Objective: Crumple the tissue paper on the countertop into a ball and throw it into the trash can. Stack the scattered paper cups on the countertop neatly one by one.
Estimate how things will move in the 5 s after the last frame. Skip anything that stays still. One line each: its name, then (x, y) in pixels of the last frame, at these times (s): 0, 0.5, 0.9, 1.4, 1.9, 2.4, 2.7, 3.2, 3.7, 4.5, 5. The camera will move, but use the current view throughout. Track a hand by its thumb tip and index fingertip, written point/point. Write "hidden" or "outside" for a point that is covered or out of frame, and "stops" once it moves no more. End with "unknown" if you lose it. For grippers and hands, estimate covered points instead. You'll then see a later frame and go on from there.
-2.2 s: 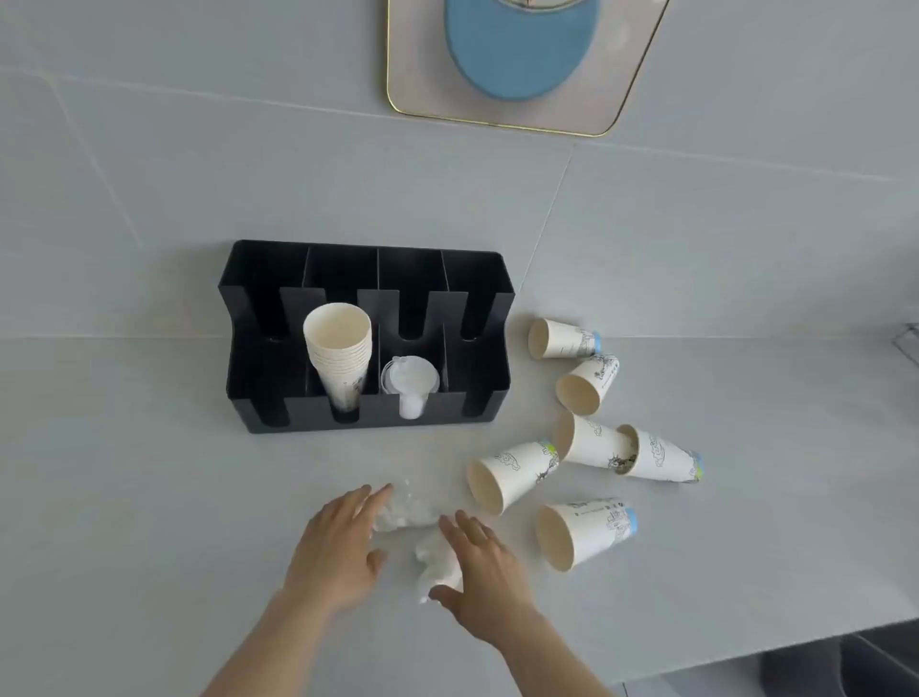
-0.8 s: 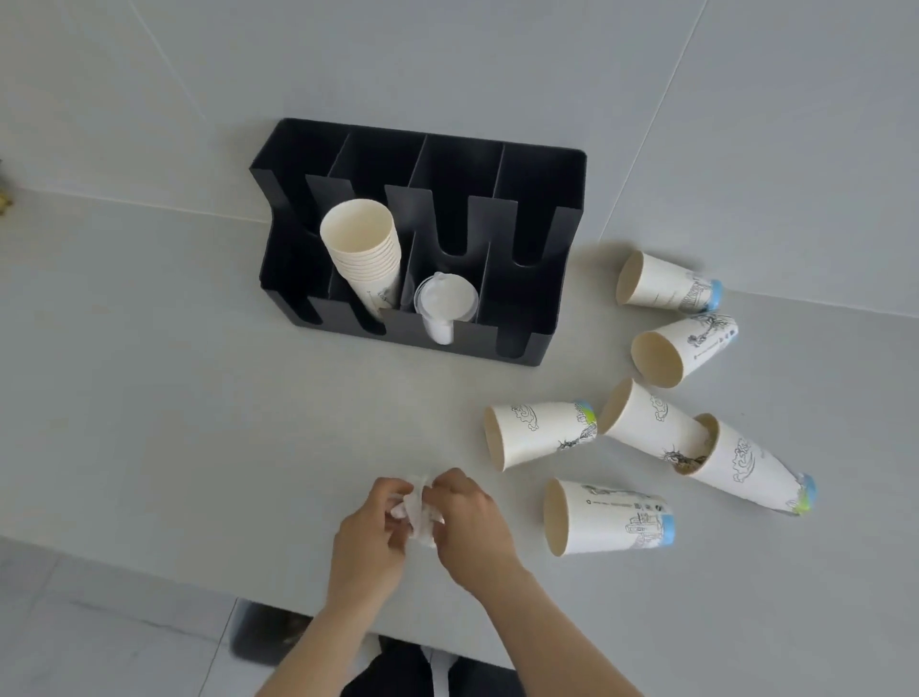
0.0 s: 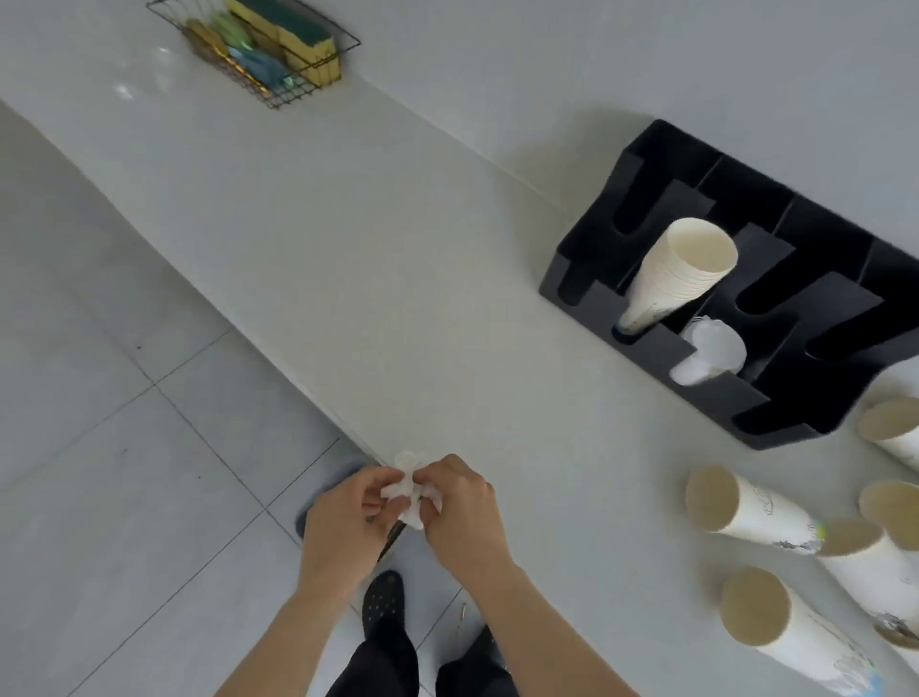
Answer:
white tissue paper: (411, 492) (338, 534) (354, 540) (341, 504) (341, 504) (341, 504) (341, 504) hidden hidden hidden hidden
white paper cup with green and blue base: (754, 510) (754, 510) (754, 510) (754, 510) (754, 510) (754, 510) (754, 510) (754, 510) (767, 527) (830, 578) (831, 590)
white paper cup with blue base: (794, 632) (794, 632) (794, 632) (794, 632) (794, 632) (794, 632) (794, 632) (794, 632) (784, 640) outside (830, 572)
left hand: (406, 502)/(405, 481) (311, 528)/(305, 518) (323, 530)/(322, 519) (310, 536)/(298, 514) (292, 536)/(281, 500) (272, 448)/(260, 397) (383, 394)/(378, 337) (723, 499)/(732, 416) (753, 571)/(759, 486) (867, 648)/(876, 521) (872, 660)/(875, 506)
right hand: (431, 498)/(414, 481) (329, 525)/(317, 516) (336, 540)/(333, 516) (334, 530)/(343, 499) (319, 528)/(333, 491) (300, 453)/(310, 410) (431, 407)/(452, 357) (784, 541)/(838, 493) (738, 686)/(776, 595) outside (878, 626)/outside

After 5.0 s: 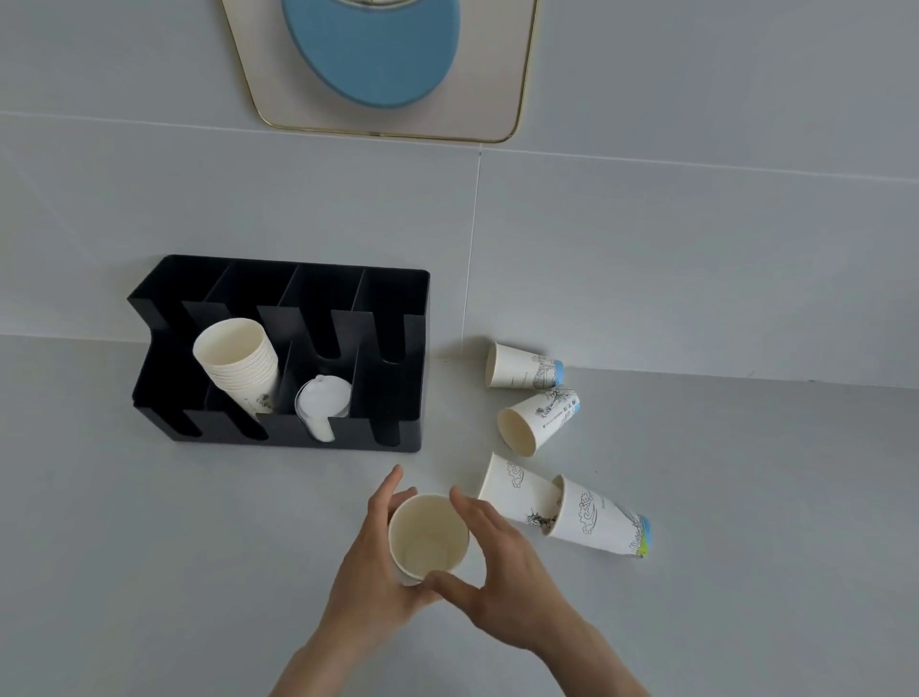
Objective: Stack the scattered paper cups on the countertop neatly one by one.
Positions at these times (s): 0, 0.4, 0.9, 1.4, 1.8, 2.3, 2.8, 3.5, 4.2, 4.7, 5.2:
white paper cup with black print: (518, 493) (518, 493) (504, 491) (458, 467) (433, 524) (433, 531) (433, 530) hidden hidden hidden hidden
white paper cup with green and blue base: (599, 520) (599, 520) (599, 520) (599, 520) (599, 520) (599, 520) (606, 529) (448, 494) (435, 525) stops
left hand: (458, 593)/(402, 472) (444, 575)/(410, 481) (454, 584)/(419, 490) (456, 581)/(426, 492) (449, 578)/(424, 498) (455, 578)/(417, 485) (456, 577)/(418, 485) (458, 578)/(422, 494) (455, 576)/(418, 484) stops
right hand: (425, 571)/(453, 481) (447, 512)/(478, 451) (470, 502)/(479, 433) (443, 500)/(479, 411) (413, 570)/(443, 464) (432, 544)/(455, 466) (544, 541)/(551, 465) (428, 523)/(457, 426) (426, 562)/(437, 465) (539, 453)/(532, 400) (551, 485)/(521, 419)

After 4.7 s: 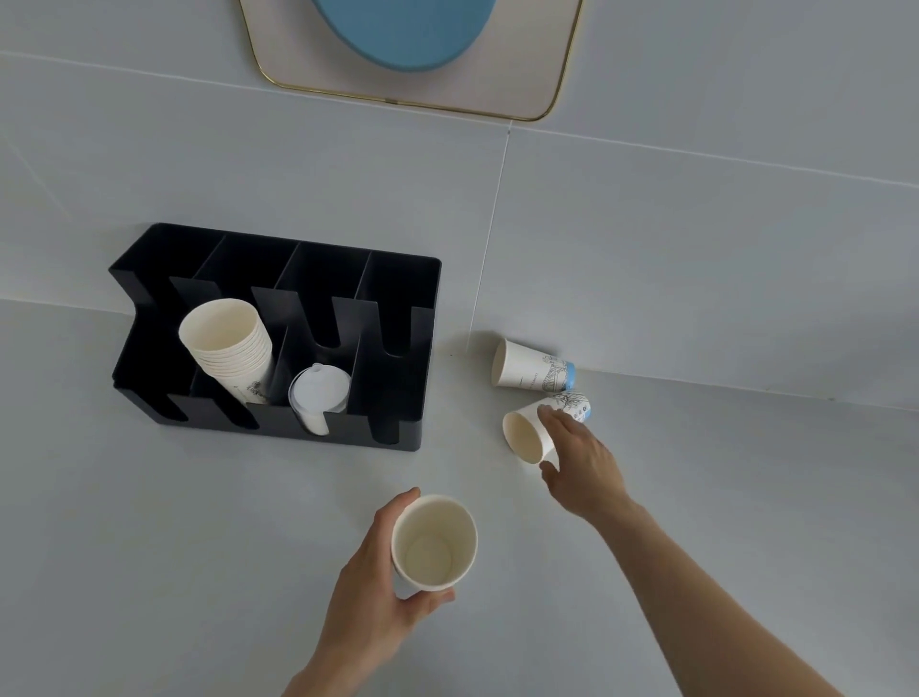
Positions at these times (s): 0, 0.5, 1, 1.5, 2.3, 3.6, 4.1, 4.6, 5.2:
white paper cup with green and blue base: hidden hidden hidden (425, 572) hidden hidden hidden (440, 527) (442, 533)
white paper cup with blue base: (543, 427) (543, 441) (526, 448) (444, 534) (431, 546) (437, 468) (442, 483) hidden hidden
white paper cup with blue base: (533, 368) (533, 368) (533, 368) (533, 368) (533, 368) (523, 386) (522, 420) (470, 463) (450, 496)
left hand: (460, 601)/(418, 497) (460, 599)/(418, 496) (460, 601)/(421, 495) (460, 601)/(421, 507) (465, 603)/(416, 480) (473, 554)/(433, 456) (474, 554)/(434, 455) (474, 553)/(437, 462) (468, 548)/(433, 460)
right hand: (548, 464)/(544, 407) (557, 497)/(529, 425) (502, 472)/(546, 399) (433, 571)/(457, 456) (437, 581)/(447, 481) (499, 412)/(509, 353) (508, 439)/(542, 374) (462, 506)/(497, 404) (442, 532)/(468, 443)

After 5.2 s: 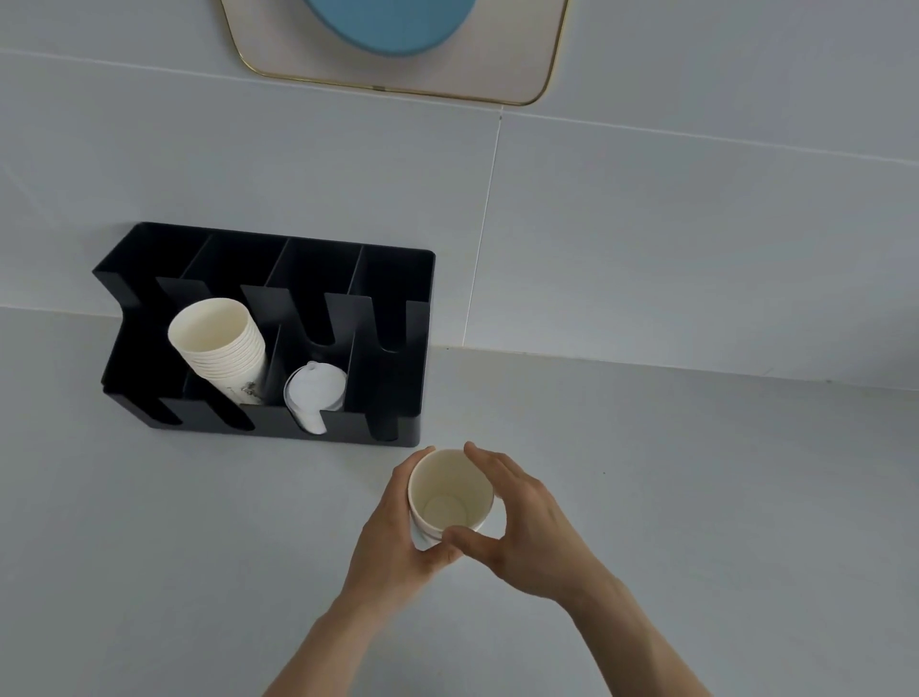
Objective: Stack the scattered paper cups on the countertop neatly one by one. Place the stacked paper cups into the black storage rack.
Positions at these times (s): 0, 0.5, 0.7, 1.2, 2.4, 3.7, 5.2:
white paper cup with green and blue base: (444, 529) (446, 534) (447, 535) (449, 538) (448, 540) (86, 268) hidden
white paper cup with blue base: (451, 492) (450, 492) (459, 486) (451, 492) (446, 490) (88, 157) (192, 299)
left hand: (470, 543)/(433, 455) (466, 560)/(424, 453) (425, 529)/(404, 476) (419, 474)/(422, 498) (413, 482)/(417, 499) (29, 113)/(69, 174) (153, 294)/(166, 293)
right hand: (444, 528)/(467, 437) (443, 532)/(468, 438) (463, 514)/(496, 433) (486, 474)/(478, 490) (488, 484)/(482, 487) (145, 154)/(173, 193) (234, 302)/(236, 302)

